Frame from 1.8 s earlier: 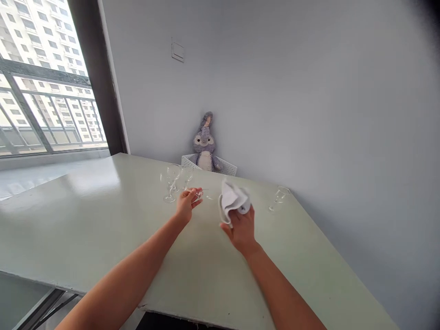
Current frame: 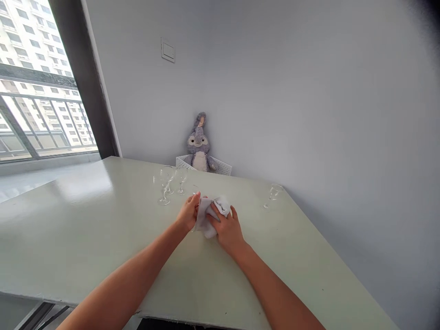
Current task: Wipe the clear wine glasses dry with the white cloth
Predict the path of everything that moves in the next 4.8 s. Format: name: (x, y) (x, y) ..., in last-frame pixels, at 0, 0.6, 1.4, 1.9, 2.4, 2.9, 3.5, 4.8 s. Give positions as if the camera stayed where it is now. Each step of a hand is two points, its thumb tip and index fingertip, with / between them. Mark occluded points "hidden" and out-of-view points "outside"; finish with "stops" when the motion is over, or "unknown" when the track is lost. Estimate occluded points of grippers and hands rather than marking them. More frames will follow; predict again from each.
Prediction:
white cloth: (210, 215) (206, 232) (206, 232) (206, 232) (196, 231) (227, 221) (226, 227) (221, 219)
clear wine glass: (204, 205) (210, 207) (258, 196) stops
clear wine glass: (182, 182) (182, 182) (182, 182) (182, 182) (182, 182) (182, 182) (180, 182) (220, 199)
left hand: (200, 193)/(202, 197) (219, 214)/(209, 196) (207, 206)/(205, 195) (200, 203)/(197, 195) (186, 200)/(182, 196) (179, 197)/(176, 194) (187, 188)/(172, 183) (206, 205)/(207, 198)
right hand: (220, 224)/(208, 213) (219, 215)/(217, 207) (253, 199)/(251, 200) (255, 204)/(257, 204) (204, 225)/(203, 219) (237, 207)/(233, 203) (223, 221)/(223, 224) (231, 206)/(226, 210)

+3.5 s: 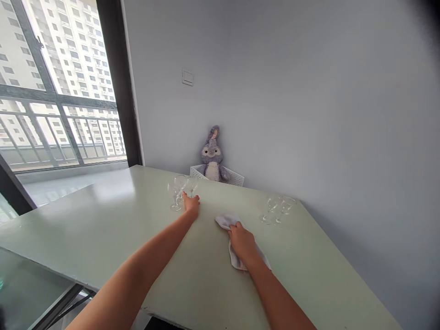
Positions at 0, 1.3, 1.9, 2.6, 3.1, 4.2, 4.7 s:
white cloth: (234, 238) (228, 229) (220, 226) (221, 230) (223, 229) (223, 235) (222, 226)
clear wine glass: (192, 190) (226, 208) (216, 219) (215, 213) stops
left hand: (197, 196)/(185, 191) (213, 213)/(215, 206) (214, 212)/(216, 215) (215, 210)/(220, 211) (215, 210)/(222, 212) (215, 211)/(219, 208) (216, 211)/(218, 221)
right hand: (230, 231)/(230, 234) (237, 215)/(233, 219) (216, 234)/(217, 235) (224, 222)/(222, 226) (224, 223)/(222, 224) (226, 221)/(225, 223) (218, 229)/(219, 231)

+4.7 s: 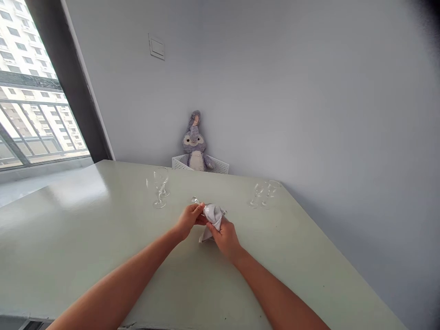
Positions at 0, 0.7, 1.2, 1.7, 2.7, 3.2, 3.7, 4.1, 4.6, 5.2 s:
white cloth: (212, 218) (220, 221) (213, 206) (219, 210) (203, 236) (197, 238) (197, 238) (197, 238) (197, 238) (196, 230)
clear wine glass: (206, 209) (210, 212) (205, 211) (215, 205) (225, 207) (243, 194) (244, 192) stops
left hand: (205, 205)/(208, 215) (201, 214)/(198, 216) (196, 219)/(196, 221) (205, 216)/(205, 207) (212, 219)/(219, 214) (211, 214)/(208, 201) (209, 212)/(209, 203) (186, 199)/(187, 195) (161, 194)/(157, 196) (165, 196)/(154, 192)
right hand: (209, 224)/(209, 225) (220, 216)/(219, 218) (210, 223)/(205, 212) (229, 204)/(216, 206) (212, 216)/(213, 209) (237, 201)/(236, 201) (241, 195)/(241, 195) (225, 215)/(222, 211) (207, 236)/(199, 231) (200, 247)/(198, 232)

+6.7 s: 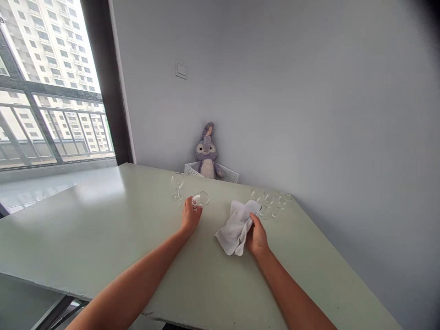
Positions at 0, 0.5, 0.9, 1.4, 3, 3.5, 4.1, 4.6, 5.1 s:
white cloth: (236, 227) (236, 228) (229, 235) (239, 230) hidden (230, 237) (225, 234) (235, 228) (254, 207)
clear wine glass: (198, 201) (196, 200) (200, 202) (211, 209) (221, 216) (222, 215) (220, 215) (231, 217) (218, 203)
left hand: (199, 208)/(196, 201) (196, 208)/(194, 199) (203, 208)/(196, 199) (212, 215)/(208, 201) (221, 213)/(224, 210) (220, 213)/(223, 209) (219, 210)/(220, 211) (218, 218)/(224, 212) (209, 213)/(210, 219)
right hand: (250, 215)/(245, 213) (248, 217)/(245, 214) (242, 229)/(245, 226) (245, 219)/(248, 217) unknown

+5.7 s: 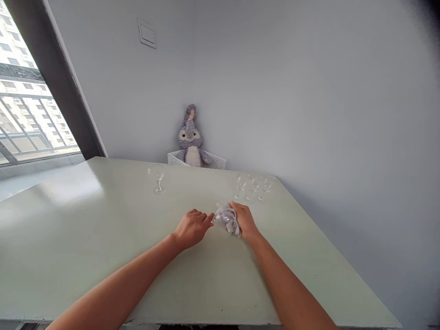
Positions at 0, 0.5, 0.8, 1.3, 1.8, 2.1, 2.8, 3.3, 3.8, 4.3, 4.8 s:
white cloth: (230, 219) (216, 219) (211, 226) (204, 246) (211, 253) (211, 253) (211, 253) (211, 253) (218, 257) (208, 259) (228, 231)
clear wine glass: (222, 216) (218, 204) (217, 201) (223, 204) (241, 197) stops
clear wine glass: (157, 181) (157, 181) (157, 181) (157, 181) (157, 181) (157, 181) (157, 181) (157, 181) (161, 181) (176, 193) (194, 196)
left hand: (210, 223)/(212, 221) (207, 214)/(210, 212) (203, 210)/(208, 204) (206, 213)/(211, 203) (219, 237)/(223, 215) (224, 238)/(226, 233) (193, 198)/(196, 200) (156, 189)/(151, 189) (169, 180)/(159, 178) (186, 196)/(180, 193) (195, 205)/(189, 194)
right hand: (230, 203)/(224, 210) (224, 210)/(214, 208) (214, 216)/(211, 221) (212, 217)/(210, 208) (233, 201)/(232, 212) (241, 201)/(240, 200) (256, 211)/(252, 207) (214, 248)/(207, 226) (222, 236)/(228, 240) (210, 240)/(214, 239) (232, 207)/(231, 207)

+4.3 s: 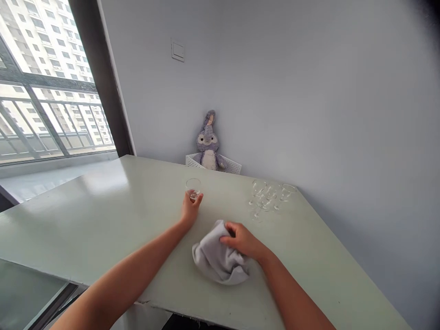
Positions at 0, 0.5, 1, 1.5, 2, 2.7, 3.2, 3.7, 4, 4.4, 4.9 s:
white cloth: (219, 256) (240, 233) (225, 226) (228, 236) (230, 226) (219, 209) (232, 222) (226, 241) (228, 236) (207, 215) (220, 224)
clear wine glass: (193, 191) (210, 195) (221, 219) (218, 227) (224, 217) (216, 210) (230, 211) (225, 207) (216, 211) (205, 197) (194, 193)
left hand: (202, 195)/(196, 191) (210, 204)/(205, 193) (219, 222)/(224, 210) (219, 220)/(216, 237) (221, 220)/(214, 226) (215, 217)/(211, 222) (225, 220)/(224, 206) (224, 214)/(226, 205) (220, 209)/(218, 197) (209, 197)/(206, 195) (198, 188)/(195, 183)
right hand: (223, 239)/(226, 238) (246, 210)/(245, 210) (222, 226)/(222, 230) (231, 239)/(230, 237) (230, 232)/(229, 228) (224, 223)/(219, 210) (246, 208)/(228, 207) (225, 220)/(216, 215) (223, 218)/(215, 222) (206, 233)/(204, 216) (220, 229)/(222, 230)

